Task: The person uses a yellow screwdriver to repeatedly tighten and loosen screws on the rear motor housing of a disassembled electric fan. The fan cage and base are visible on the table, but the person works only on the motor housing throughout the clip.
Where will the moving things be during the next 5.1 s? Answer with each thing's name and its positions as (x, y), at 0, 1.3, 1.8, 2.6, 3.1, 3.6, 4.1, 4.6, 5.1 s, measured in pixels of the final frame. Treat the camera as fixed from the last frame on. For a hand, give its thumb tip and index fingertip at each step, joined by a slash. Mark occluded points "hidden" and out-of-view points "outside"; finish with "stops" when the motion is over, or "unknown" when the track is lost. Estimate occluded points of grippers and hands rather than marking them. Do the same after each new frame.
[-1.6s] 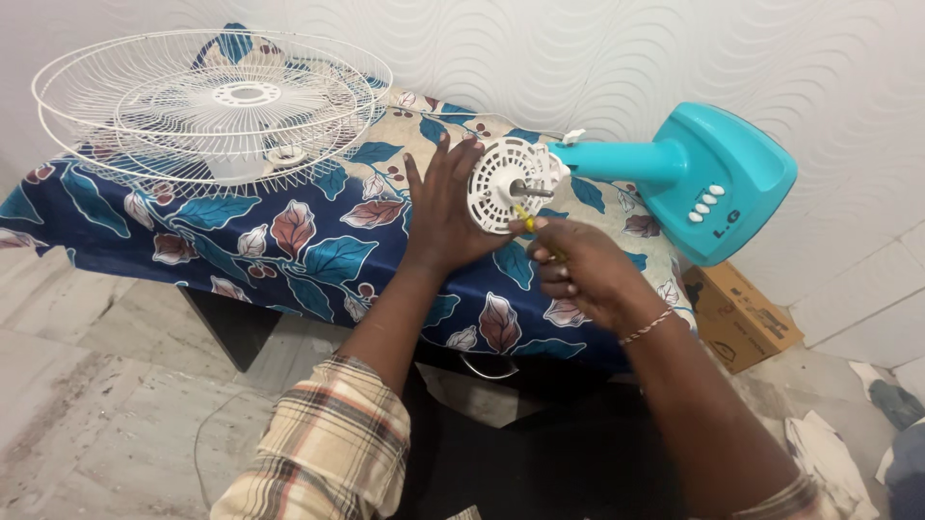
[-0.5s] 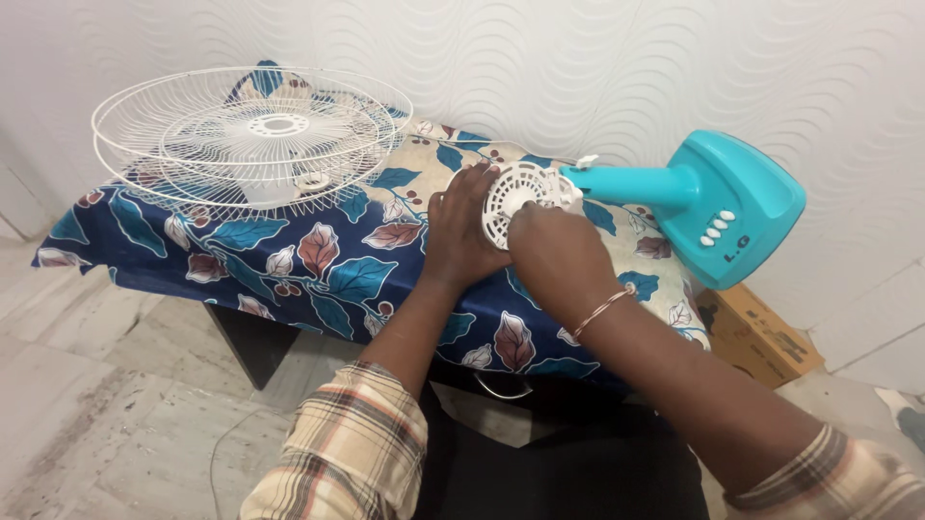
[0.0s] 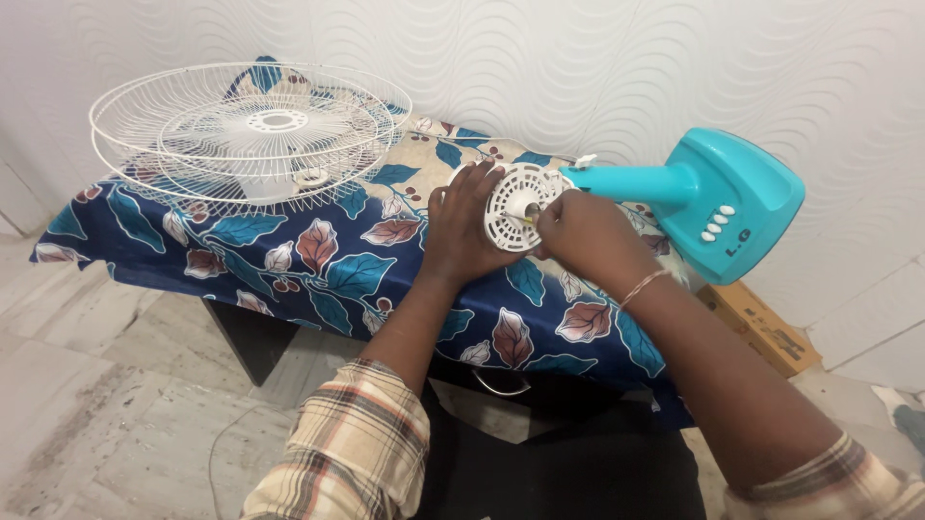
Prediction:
yellow screwdriver: (535, 218) (548, 217) (538, 209) (515, 167) (522, 167) (523, 171) (520, 172) (528, 173) (529, 181)
teal fan body with white motor housing: (645, 183) (643, 185) (645, 182) (627, 191) stops
round white perforated motor cover: (523, 207) (522, 207) (508, 194) stops
left hand: (528, 250)/(498, 168) (528, 252)/(500, 169) (525, 241)/(474, 157) stops
right hand: (538, 216)/(547, 239) (531, 218)/(551, 210) (538, 211)/(567, 192) (516, 162)/(521, 125) (525, 164)/(531, 117) (530, 172)/(541, 124) (521, 174)/(525, 128) (535, 178)/(546, 124) (537, 185)/(553, 127)

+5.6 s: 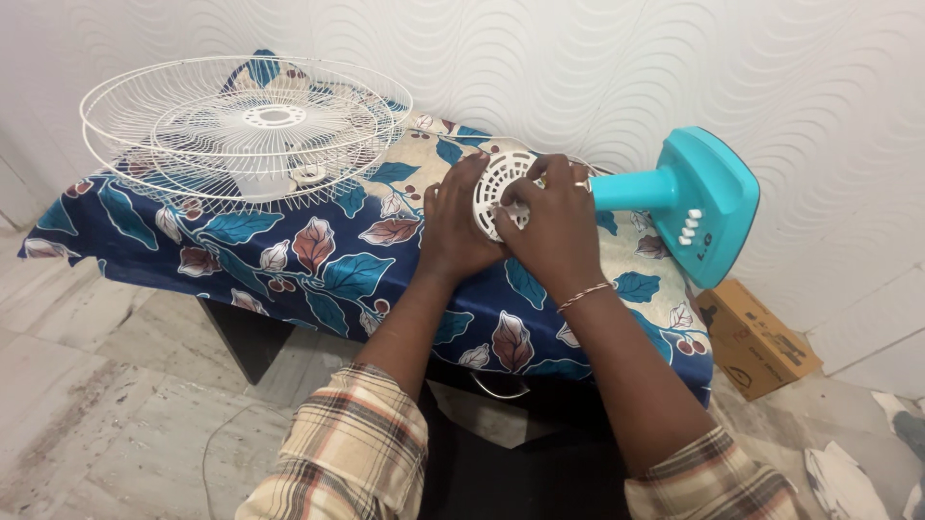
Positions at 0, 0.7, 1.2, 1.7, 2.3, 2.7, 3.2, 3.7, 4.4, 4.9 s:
yellow screwdriver: hidden hidden hidden hidden hidden (490, 170) (522, 179) (561, 190) (585, 225) (574, 236)
round white perforated motor cover: (506, 192) (498, 191) (497, 191) (497, 191) (521, 197) (534, 201) (541, 185) (515, 194) (519, 196) (532, 212)
left hand: (522, 242)/(483, 159) (519, 231)/(481, 158) (516, 224)/(479, 159) (522, 239)/(479, 159) (528, 252)/(500, 173) (518, 241)/(495, 197) (531, 242)/(499, 179) (536, 240)/(479, 157) (535, 244)/(483, 158) (534, 258)/(510, 168)
right hand: (498, 213)/(511, 204) (497, 201)/(508, 194) (494, 203)/(512, 193) (499, 200)/(512, 189) (463, 185)/(475, 168) (421, 189)/(430, 178) (420, 144)/(423, 140) (558, 189)/(574, 170) (570, 234)/(565, 227) (600, 218)/(593, 206)

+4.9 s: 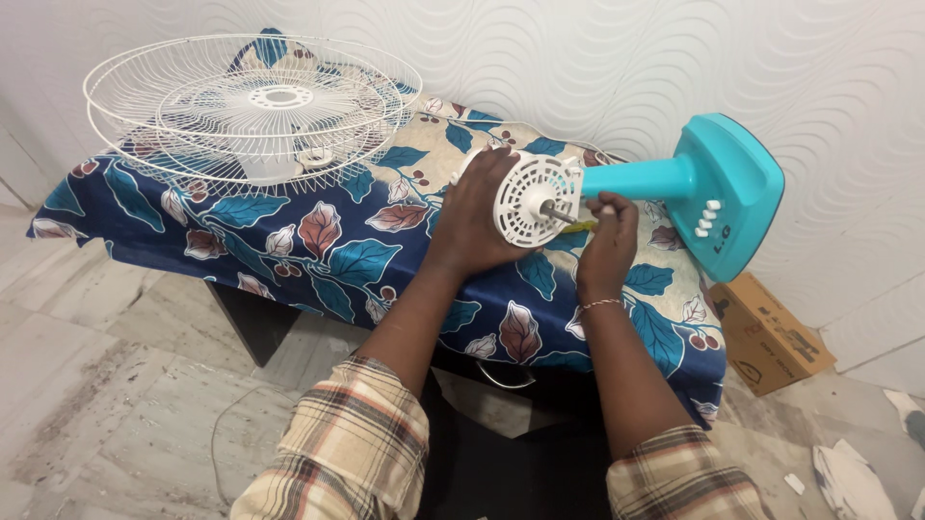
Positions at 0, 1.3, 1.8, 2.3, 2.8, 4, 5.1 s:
round white perforated motor cover: (538, 201) (548, 228) (544, 228) (546, 229) (550, 235) (555, 236) (547, 217)
left hand: (539, 248)/(516, 155) (539, 266)/(538, 180) (538, 264)/(542, 180) (534, 264)/(545, 185) (539, 258)/(542, 181) (528, 254)/(542, 178) (527, 243)/(515, 161)
right hand: (608, 207)/(601, 196) (574, 211)/(600, 210) (541, 231)/(574, 177) (555, 218)/(575, 187) (557, 224)/(573, 197) (616, 207)/(592, 206) (562, 227)/(591, 179)

